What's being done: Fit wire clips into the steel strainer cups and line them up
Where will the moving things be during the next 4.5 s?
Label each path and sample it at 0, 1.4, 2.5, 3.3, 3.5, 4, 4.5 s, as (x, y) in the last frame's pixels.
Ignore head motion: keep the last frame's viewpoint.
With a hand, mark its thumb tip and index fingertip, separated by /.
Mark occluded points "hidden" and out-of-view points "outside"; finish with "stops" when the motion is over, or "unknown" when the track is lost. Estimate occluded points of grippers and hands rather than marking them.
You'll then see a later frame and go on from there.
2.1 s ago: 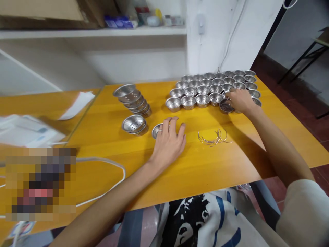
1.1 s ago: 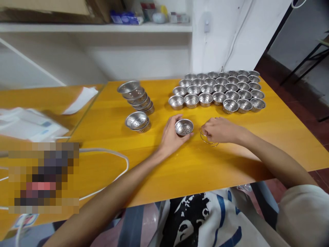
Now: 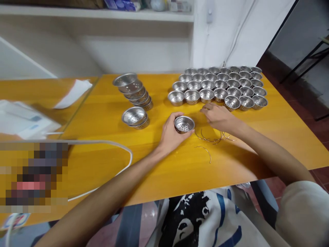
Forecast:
steel strainer cup: (184, 125) (189, 129) (191, 130) (188, 129) (187, 130) (186, 130) (189, 126)
curved wire clip: (196, 122) (194, 121) (192, 121) (189, 127) (187, 128) (187, 128) hidden
left hand: (192, 130)/(183, 115) (197, 136)/(188, 118) (197, 138)/(189, 120) (195, 140)/(192, 127) (193, 141)/(192, 128) (193, 140)/(190, 129) (196, 135)/(190, 120)
right hand: (211, 115)/(204, 114) (197, 117)/(197, 121) (198, 119)/(198, 123) (189, 128)/(192, 128) (186, 134)/(193, 132) (185, 135)/(192, 134) (191, 125)/(193, 117)

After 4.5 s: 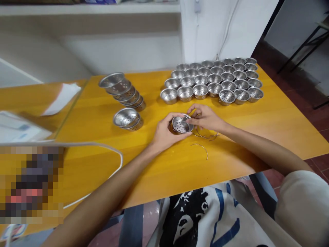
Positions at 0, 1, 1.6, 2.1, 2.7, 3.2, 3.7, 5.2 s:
steel strainer cup: (182, 124) (208, 100) (211, 99) stops
steel strainer cup: (126, 117) (126, 117) (171, 114) (136, 106) (180, 125) (182, 128) (181, 131) (184, 124)
steel strainer cup: (132, 126) hidden (171, 121) (149, 107) (146, 115) stops
curved wire clip: hidden (193, 130) (191, 126) (190, 113) (185, 117) (183, 122) (181, 128) hidden
left hand: (191, 133)/(184, 117) (153, 117)/(151, 105) (181, 121)/(177, 108) (156, 112)/(145, 98) (192, 133)/(178, 113) (194, 134)/(182, 122) (192, 144)/(186, 130) (194, 132)/(186, 112)
right hand: (185, 122)/(187, 114) (204, 110)/(205, 111) (202, 123)/(199, 123) (197, 113)/(194, 116) (189, 113)/(193, 121) (185, 115)/(182, 117) (181, 133)/(186, 130) (185, 119)/(188, 118)

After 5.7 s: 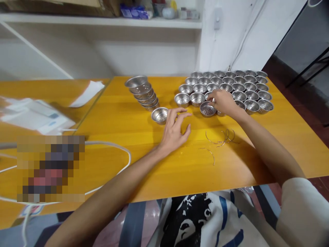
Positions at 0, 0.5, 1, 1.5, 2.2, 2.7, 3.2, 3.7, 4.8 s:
steel strainer cup: (160, 115) (162, 113) (190, 125) (195, 130) (193, 129) (190, 130) (190, 130) (189, 129) (191, 110)
curved wire clip: (208, 136) (207, 134) (200, 122) (200, 125) (196, 125) (191, 128) (193, 128) (190, 129) hidden
left hand: (189, 124)/(192, 115) (175, 121)/(172, 112) (194, 133)/(191, 115) (198, 138)/(195, 122) (196, 138)/(194, 125) (194, 139)/(195, 126) (193, 140)/(194, 127) (192, 140)/(193, 128) (195, 119)/(192, 108)
right hand: (210, 102)/(208, 101) (209, 135)/(209, 132) (204, 121)/(201, 122) (204, 123)/(202, 126) (194, 121)/(193, 127) (201, 108)/(200, 112) (192, 128)/(197, 127) (187, 133)/(195, 131) (207, 105)/(211, 105)

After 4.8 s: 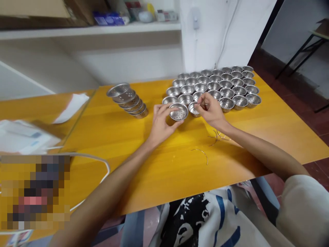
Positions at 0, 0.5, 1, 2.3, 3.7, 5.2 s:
steel strainer cup: (118, 91) (118, 91) (118, 90) (185, 137) (180, 134) (163, 115)
curved wire clip: hidden (189, 141) (190, 133) (183, 129) (179, 131) hidden
left hand: (185, 121)/(180, 110) (188, 122)/(180, 100) (133, 95)/(117, 85) (193, 147)/(180, 126) (188, 146)/(185, 129) (170, 121)/(161, 109)
right hand: (194, 106)/(198, 105) (194, 151)/(193, 148) (197, 137)/(194, 138) (184, 124)/(183, 129) (182, 119)/(180, 128) (205, 129)/(202, 128)

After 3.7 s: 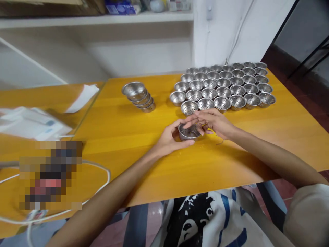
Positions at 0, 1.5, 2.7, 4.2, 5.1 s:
steel strainer cup: (189, 131) (172, 110) stops
steel strainer cup: (134, 89) (134, 89) (134, 93) (191, 131) (188, 134)
curved wire clip: hidden (209, 121) (200, 114) (191, 127) (194, 126)
left hand: (195, 143)/(193, 126) (177, 117)/(170, 104) (153, 104)/(137, 103) (197, 142)/(193, 125) (194, 148)/(188, 126)
right hand: (191, 115)/(188, 125) (214, 127)/(210, 126) (202, 112)/(201, 115) (190, 119)/(188, 126) (194, 122)/(199, 124)

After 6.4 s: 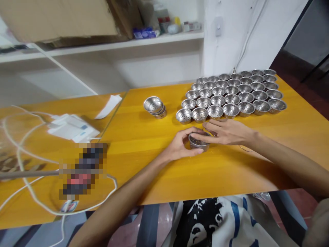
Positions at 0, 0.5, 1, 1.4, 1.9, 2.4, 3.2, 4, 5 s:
steel strainer cup: (198, 141) (197, 140) (196, 140) (199, 134) (280, 117) (277, 118) stops
steel strainer cup: (153, 104) (153, 104) (153, 104) (153, 104) (153, 104) (153, 104) (150, 105) (193, 132) (198, 138)
curved wire clip: hidden hidden hidden hidden hidden (225, 140) (220, 131) (205, 123) (198, 134)
left hand: (204, 152)/(204, 137) (203, 150)/(203, 136) (202, 151)/(202, 137) (205, 144)/(200, 126) (188, 126)/(186, 115) (165, 113)/(158, 107) (159, 109)/(151, 113) (201, 138)/(192, 120) (209, 145)/(200, 130)
right hand: (212, 133)/(195, 139) (201, 142)/(202, 143) (199, 145)/(204, 145) (202, 133)/(203, 126) (280, 112)/(280, 110) (265, 109)/(272, 103) (227, 130)/(224, 132) (209, 123)/(207, 127) (202, 127)/(200, 133)

